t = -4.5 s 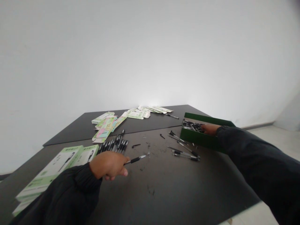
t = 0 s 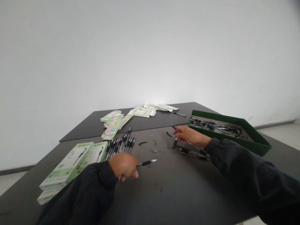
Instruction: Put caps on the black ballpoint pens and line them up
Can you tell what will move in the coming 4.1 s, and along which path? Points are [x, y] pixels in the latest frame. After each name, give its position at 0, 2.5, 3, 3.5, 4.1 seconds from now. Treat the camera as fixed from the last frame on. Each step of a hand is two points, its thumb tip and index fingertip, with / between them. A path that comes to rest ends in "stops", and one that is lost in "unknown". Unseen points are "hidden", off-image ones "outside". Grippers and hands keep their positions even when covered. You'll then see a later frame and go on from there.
black ballpoint pen with clear barrel: [176, 141] [166, 144] stops
black ballpoint pen with clear barrel: hidden hidden [230, 120] [199, 108] [174, 139]
right hand: [177, 136]/[174, 134] [214, 128]/[212, 128] [221, 116]/[222, 118] [195, 113]/[193, 114] [176, 142]/[176, 141]

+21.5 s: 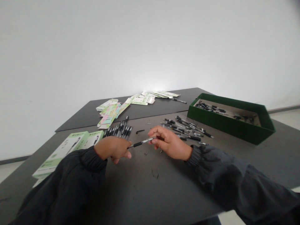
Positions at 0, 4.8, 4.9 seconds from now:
right hand: [153, 142]/[150, 136] [150, 146]/[148, 146] [150, 147]/[149, 146]

